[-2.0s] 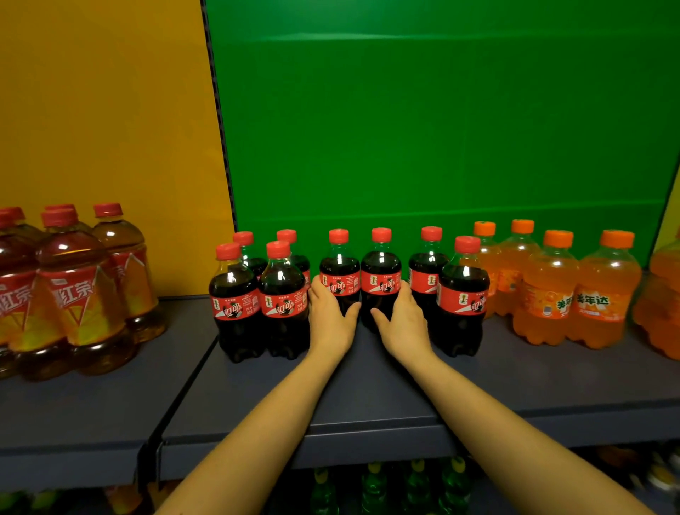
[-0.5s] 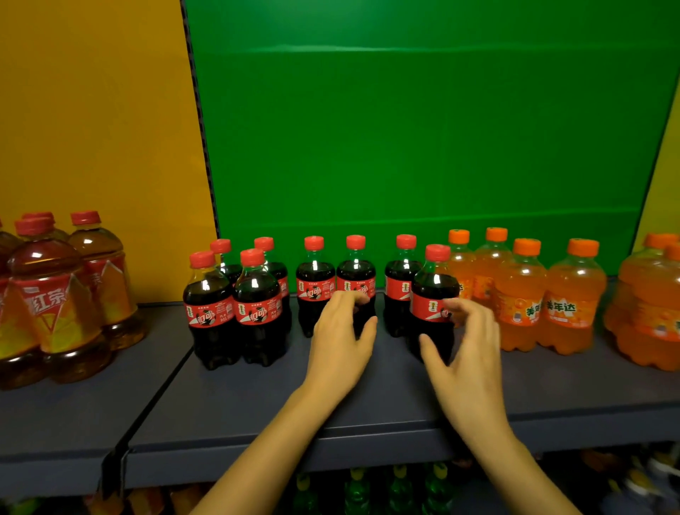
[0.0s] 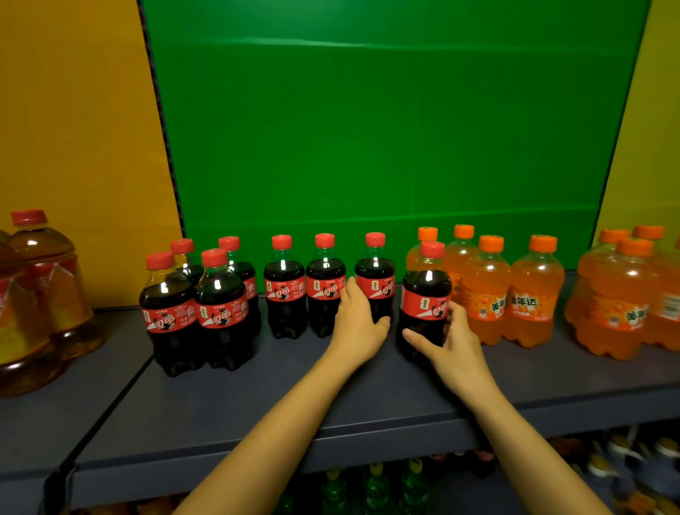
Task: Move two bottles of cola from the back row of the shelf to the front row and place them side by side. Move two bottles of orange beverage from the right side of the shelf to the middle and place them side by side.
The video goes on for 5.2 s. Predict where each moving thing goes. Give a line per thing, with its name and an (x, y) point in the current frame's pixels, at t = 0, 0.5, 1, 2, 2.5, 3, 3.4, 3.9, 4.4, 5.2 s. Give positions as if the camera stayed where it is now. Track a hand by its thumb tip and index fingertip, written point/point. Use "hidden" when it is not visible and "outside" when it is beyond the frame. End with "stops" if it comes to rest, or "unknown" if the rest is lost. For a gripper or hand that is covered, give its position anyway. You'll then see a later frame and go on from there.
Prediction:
small cola bottle with red cap: (375, 285) (380, 283) (337, 311) (281, 312) (279, 310) stops
small cola bottle with red cap: (426, 303) (439, 304) (409, 308) (331, 309) (329, 306) (329, 305) (332, 305) (327, 305) stops
left hand: (388, 315)/(356, 272) (398, 299)/(358, 271) (356, 331)/(321, 286) (293, 339)/(253, 284) (285, 329)/(247, 277) (187, 325)/(110, 282) (180, 360)/(177, 288) (197, 353)/(197, 296) (199, 356)/(199, 294) (348, 320)/(340, 312)
right hand: (402, 333)/(431, 298) (414, 334)/(447, 298) (387, 342)/(416, 298) (316, 340)/(343, 300) (311, 339)/(340, 298) (299, 334)/(339, 280) (297, 343)/(333, 288) (289, 341)/(330, 285) (286, 339)/(327, 284) (486, 306)/(491, 287)

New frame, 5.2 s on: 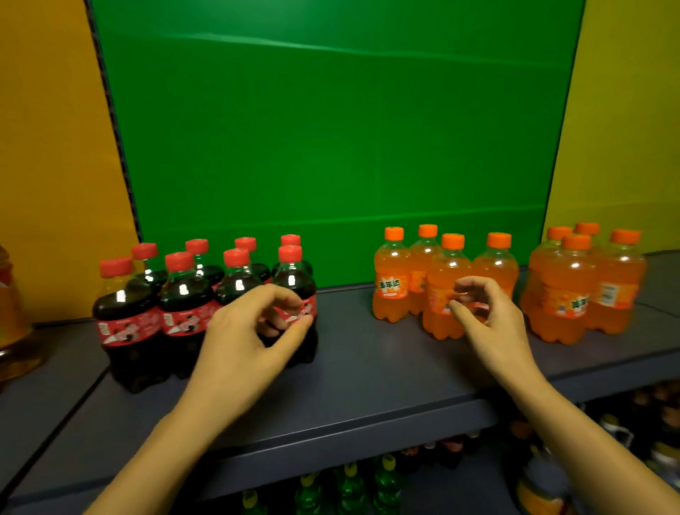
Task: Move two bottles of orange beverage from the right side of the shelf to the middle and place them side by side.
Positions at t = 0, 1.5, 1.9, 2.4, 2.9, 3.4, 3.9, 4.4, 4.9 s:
orange soda bottle: (393, 276) (354, 280) (350, 280) (361, 276) (364, 276) (372, 262) stops
orange soda bottle: (424, 270) (424, 270) (424, 270) (424, 270) (424, 270) (424, 270) (432, 267) (426, 267) (443, 281)
orange soda bottle: (447, 288) (393, 284) (389, 276) (398, 273) (401, 273) (400, 261) stops
orange soda bottle: (495, 272) (495, 272) (495, 272) (495, 272) (495, 272) (495, 272) (485, 285) (501, 283) (502, 282)
left hand: (315, 319)/(307, 312) (383, 299)/(348, 284) (368, 300)/(338, 280) (382, 297)/(349, 274) (381, 291)/(344, 264) (433, 305)/(424, 277) (461, 293)/(427, 263) (454, 281)/(416, 261) (471, 294)/(442, 274)
right hand: (448, 301)/(453, 282) (386, 308)/(407, 275) (381, 298)/(398, 287) (390, 292)/(409, 279) (398, 287)/(410, 273) (494, 296)/(516, 271) (466, 303)/(494, 279) (481, 295)/(504, 277) (481, 295)/(500, 279)

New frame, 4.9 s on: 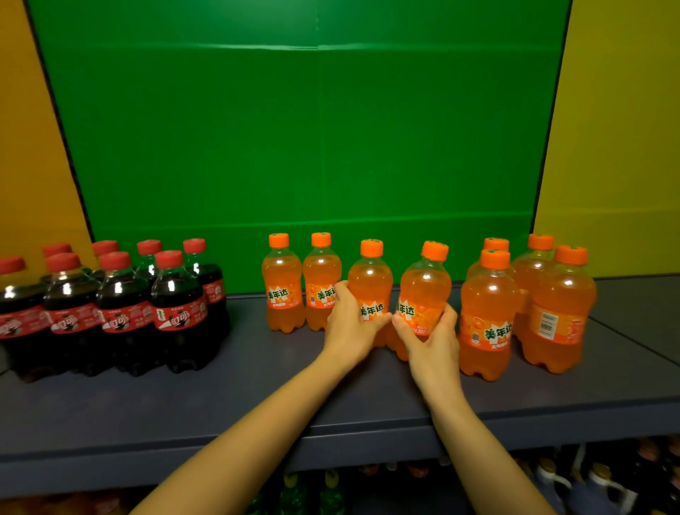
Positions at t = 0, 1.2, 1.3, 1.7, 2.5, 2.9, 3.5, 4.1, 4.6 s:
orange soda bottle: (370, 294) (275, 304) stops
orange soda bottle: (423, 301) (329, 302) stops
orange soda bottle: (489, 316) (489, 316) (489, 316) (489, 316) (489, 316) (491, 314) (429, 308) (393, 287) (387, 282)
orange soda bottle: (483, 268) (483, 268) (483, 268) (483, 268) (483, 268) (483, 268) (488, 292) (450, 288) (427, 283)
left hand: (390, 311)/(360, 287) (295, 332)/(273, 286) (294, 332)/(270, 287) (291, 331)/(269, 288) (360, 340)/(359, 323) (526, 351)/(474, 297) (454, 329)/(423, 297) (413, 307)/(379, 282) (403, 301)/(372, 276)
right hand: (392, 313)/(427, 296) (319, 328)/(340, 291) (318, 327)/(340, 290) (311, 324)/(335, 287) (453, 321)/(453, 300) (532, 326)/(529, 293) (481, 328)/(518, 285) (430, 311)/(467, 288) (411, 309)/(434, 286)

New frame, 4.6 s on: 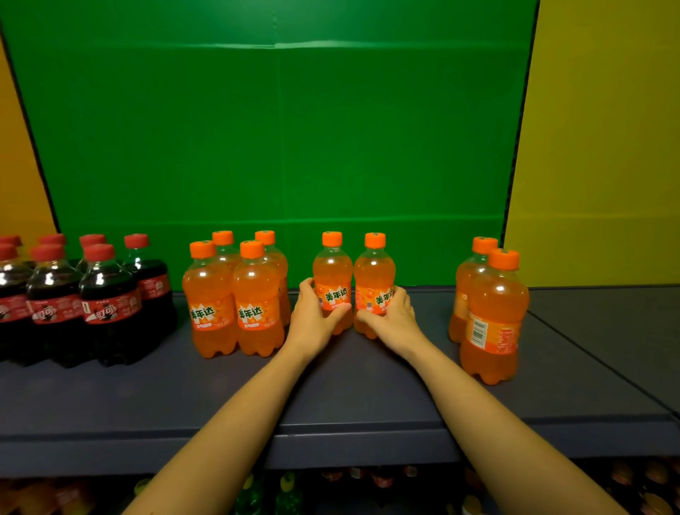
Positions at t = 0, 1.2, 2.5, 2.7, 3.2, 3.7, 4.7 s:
orange soda bottle: (333, 284) (315, 279) (312, 267) stops
orange soda bottle: (374, 286) (355, 279) (352, 266) stops
orange soda bottle: (472, 276) (472, 276) (472, 276) (482, 294) (464, 297) (355, 309) (317, 302)
orange soda bottle: (495, 317) (495, 317) (496, 317) (540, 320) (565, 316) (422, 303) (372, 298)
left hand: (347, 303)/(320, 276) (327, 297)/(304, 273) (452, 325)/(434, 298) (498, 331)/(457, 290) (489, 323)/(452, 294) (370, 339)/(350, 295) (332, 330)/(306, 289)
right hand: (355, 312)/(385, 289) (340, 314)/(363, 286) (469, 353)/(501, 315) (501, 348)/(532, 321) (521, 343)/(568, 316) (388, 330)/(432, 304) (355, 333)/(375, 299)

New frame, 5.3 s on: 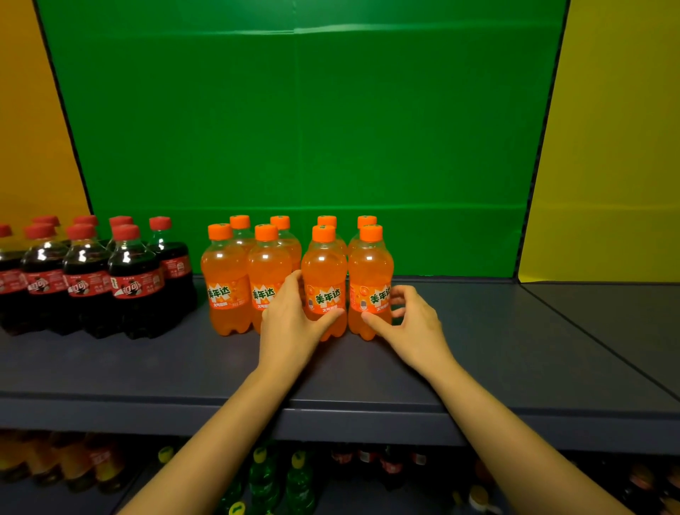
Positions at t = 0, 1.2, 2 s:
left hand: (344, 307)/(306, 267) (250, 299)/(205, 260) (254, 305)/(253, 264)
right hand: (361, 311)/(385, 286) (334, 304)/(361, 270) (334, 303)/(358, 264)

